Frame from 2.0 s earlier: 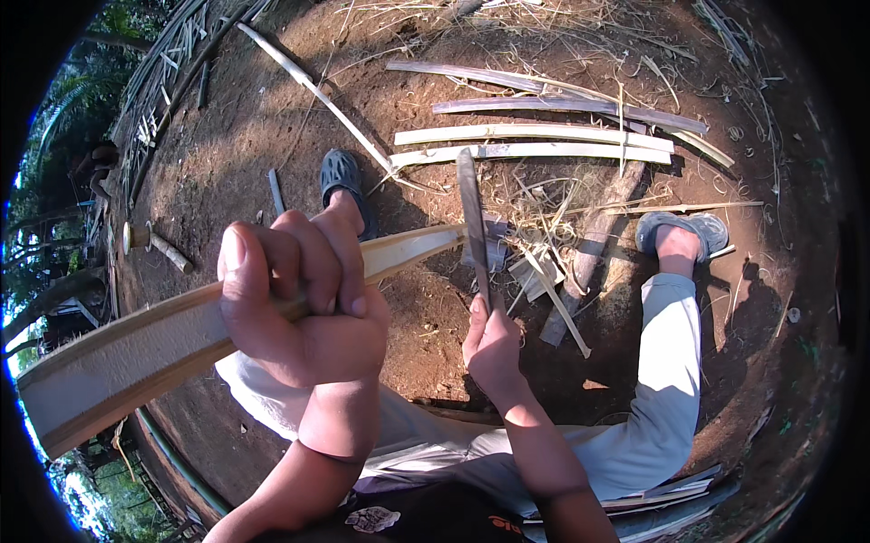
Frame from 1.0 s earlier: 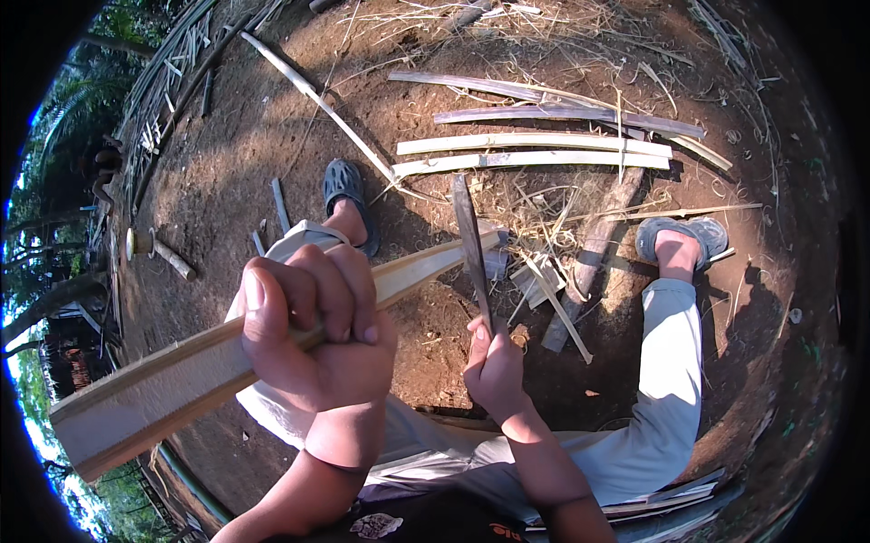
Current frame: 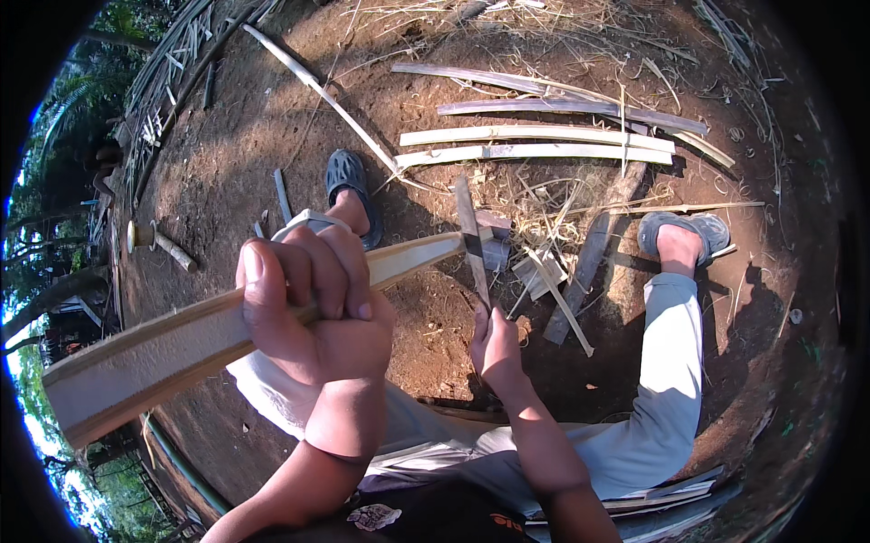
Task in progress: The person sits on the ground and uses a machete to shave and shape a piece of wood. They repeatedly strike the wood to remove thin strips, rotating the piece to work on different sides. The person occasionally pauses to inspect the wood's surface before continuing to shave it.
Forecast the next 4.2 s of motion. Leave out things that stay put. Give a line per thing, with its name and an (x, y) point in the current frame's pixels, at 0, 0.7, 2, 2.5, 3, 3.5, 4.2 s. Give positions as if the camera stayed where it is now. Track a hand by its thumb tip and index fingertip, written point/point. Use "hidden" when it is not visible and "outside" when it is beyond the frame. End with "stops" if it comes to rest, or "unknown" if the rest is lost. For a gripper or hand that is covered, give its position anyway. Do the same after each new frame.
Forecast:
pale split bamboo slat: (385, 265) (370, 265) (363, 272) (372, 260) (350, 257) (375, 275) (385, 273)
machete with curved handle: (476, 258) (480, 249) (503, 251) (478, 260) (471, 254) (486, 254) (485, 245)
left hand: (240, 266)/(292, 309) (233, 257)/(283, 299) (223, 256)/(273, 298) (226, 243)/(275, 289) (216, 246)/(261, 292) (230, 269)/(281, 310) (227, 263)/(284, 308)
right hand: (481, 316)/(484, 318) (484, 317)/(487, 314) (502, 305)/(504, 306) (493, 310)/(497, 312) (483, 314)/(486, 313) (496, 309)/(499, 312) (495, 308)/(494, 308)

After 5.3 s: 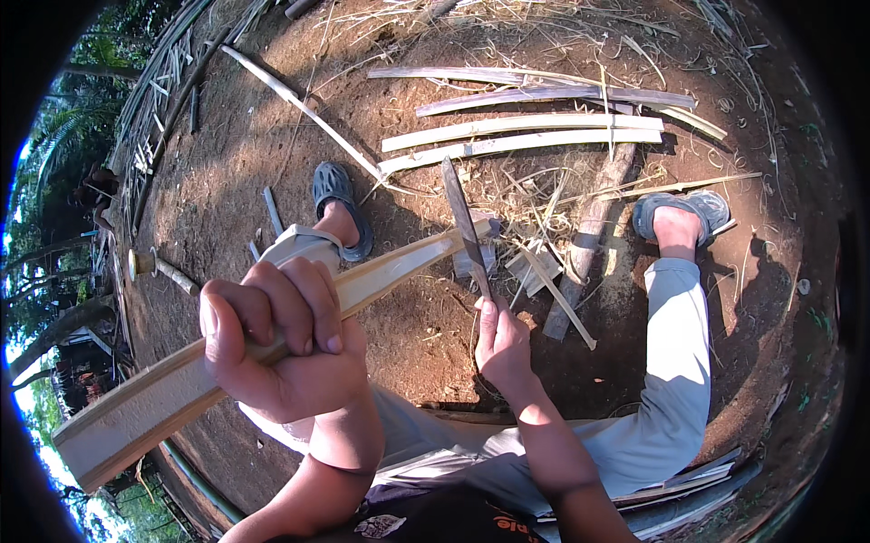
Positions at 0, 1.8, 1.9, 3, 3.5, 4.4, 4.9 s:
pale split bamboo slat: (357, 286) (339, 271) (337, 268) (333, 273) (333, 272) (323, 269) (316, 269)
machete with curved handle: (472, 244) (468, 245) (464, 247) (485, 254) (496, 261) (464, 256) (493, 262)
left hand: (202, 309)/(260, 339) (186, 275)/(244, 312) (185, 274)/(243, 311) (181, 276)/(230, 307) (182, 271)/(232, 309) (177, 263)/(225, 299) (174, 259)/(216, 291)
right hand: (483, 307)/(483, 306) (486, 302)/(492, 305) (483, 302)/(489, 303) (491, 293)/(498, 300) (501, 300)/(508, 312) (476, 310)/(485, 312) (494, 303)/(501, 309)

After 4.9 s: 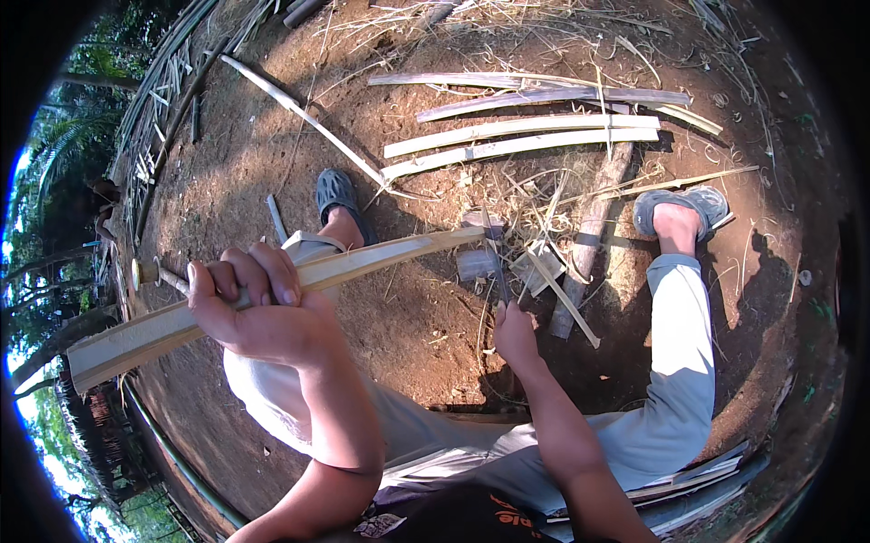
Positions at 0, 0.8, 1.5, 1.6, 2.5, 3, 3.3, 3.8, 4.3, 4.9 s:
pale split bamboo slat: (326, 271) (326, 270) (325, 272) (326, 275) (319, 273) (316, 271) (316, 270) (315, 271) (316, 289) (436, 349)
machete with curved handle: (496, 265) (466, 252) (495, 263) (500, 264) (487, 263) (488, 255) (473, 254) (484, 261) (497, 250) (556, 253)
left hand: (187, 263)/(228, 294) (184, 273)/(227, 302) (187, 269)/(228, 301) (186, 270)/(226, 302) (182, 271)/(222, 302) (184, 265)/(221, 296) (182, 270)/(216, 300) (180, 277)/(214, 302) (190, 300)/(224, 323) (335, 466)/(376, 488)
right hand: (499, 304)/(506, 311) (483, 309)/(491, 308) (500, 305)/(507, 315) (503, 302)/(510, 312) (501, 304)/(506, 315) (496, 302)/(504, 312) (495, 301)/(502, 310) (495, 307)/(502, 317) (502, 294)/(508, 308) (510, 277)/(515, 283)

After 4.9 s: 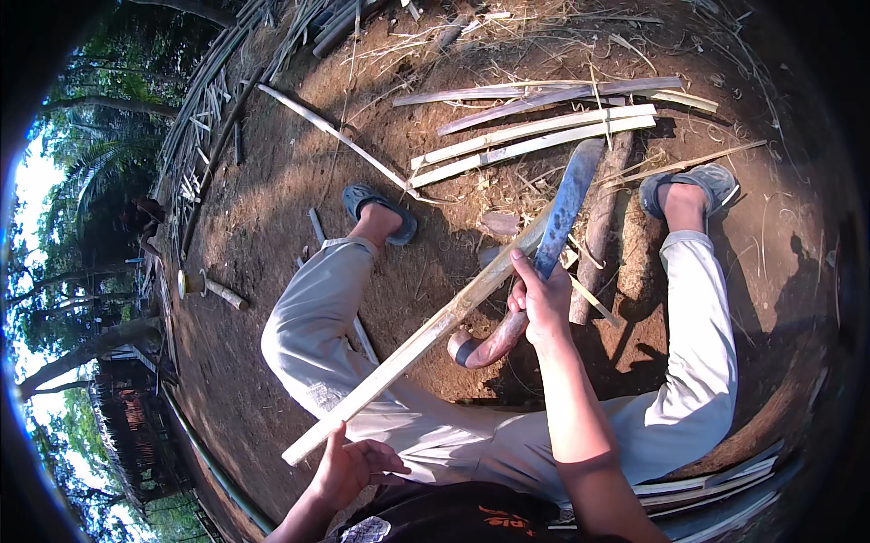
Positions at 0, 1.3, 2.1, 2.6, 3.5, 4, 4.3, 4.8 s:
pale split bamboo slat: (449, 318) (500, 309) (493, 324) (491, 327) (493, 343) (501, 345) (490, 320) (493, 345)
machete with curved handle: (557, 231) (476, 334) (514, 294) (507, 295) (566, 223) (614, 240) (466, 340) (546, 259)
left hand: (352, 427)/(388, 454) (502, 333)/(498, 352) (493, 339)/(491, 362) (489, 341)/(484, 362) (485, 360)/(480, 381) (473, 379)/(484, 397) (471, 352)/(477, 370) (484, 359)/(482, 387)
right hand: (516, 254)/(523, 262) (525, 317)/(529, 314) (558, 289)/(563, 285) (549, 303)/(553, 302) (555, 269)/(557, 294) (573, 256)/(567, 281) (511, 333)/(518, 330) (577, 291)/(579, 294)

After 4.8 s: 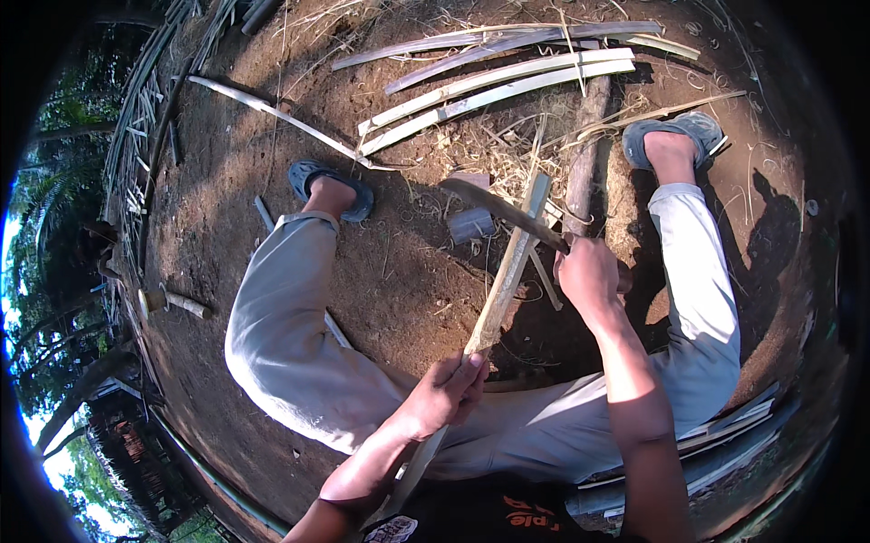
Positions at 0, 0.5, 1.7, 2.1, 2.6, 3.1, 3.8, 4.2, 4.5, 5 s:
pale split bamboo slat: (483, 333) (480, 336) (467, 330) (456, 317) (473, 344) (469, 311) (466, 301) (467, 295) (507, 303) (468, 273)
machete with curved handle: (523, 221) (469, 304) (465, 302) (493, 266) (463, 324) (540, 196) (549, 208) (542, 213) (596, 197) (435, 324)
left hand: (476, 351)/(478, 381) (473, 359)/(471, 392) (475, 342)/(467, 369) (458, 334)/(448, 367) (473, 366)/(460, 402) (461, 339)/(466, 372) (460, 325)/(473, 350) (452, 312)/(471, 349) (461, 363)/(482, 393) (480, 342)/(463, 362)
right hand: (562, 254)/(565, 256) (523, 298)/(523, 289) (514, 291)/(515, 290) (544, 269)/(548, 264) (518, 292)/(518, 295) (558, 256)/(563, 260) (528, 245)/(534, 273) (505, 256)/(506, 274) (550, 221)/(550, 243) (483, 327)/(497, 326)

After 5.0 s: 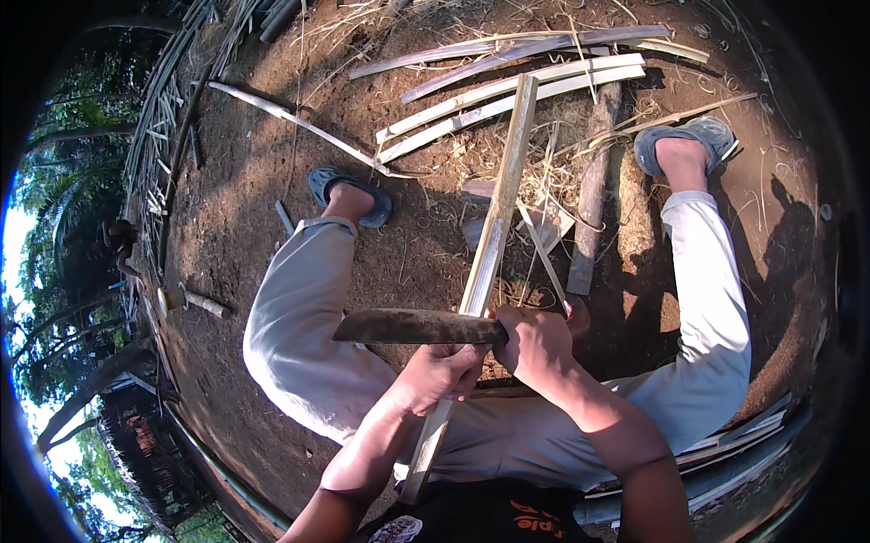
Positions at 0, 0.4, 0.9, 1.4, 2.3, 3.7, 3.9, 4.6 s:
pale split bamboo slat: (480, 278) (523, 301) (521, 303) (490, 292) (501, 314) (278, 233) (269, 250) (253, 294)
machete with curved handle: (449, 327) (562, 191) (556, 199) (478, 287) (512, 240) (519, 232) (539, 206) (520, 210)
left hand: (489, 346)/(472, 365) (512, 409)/(495, 394) (505, 410)/(483, 406) (487, 381)/(469, 384) (470, 419)/(457, 417) (88, 201)/(109, 183) (47, 264)/(84, 272) (84, 388)/(139, 369)
right hand: (495, 332)/(509, 330) (581, 238)/(582, 243) (571, 245)/(571, 247) (528, 302)/(529, 300) (548, 266)/(551, 272) (510, 293)/(515, 292) (522, 259)/(524, 254) (530, 266)/(525, 265)

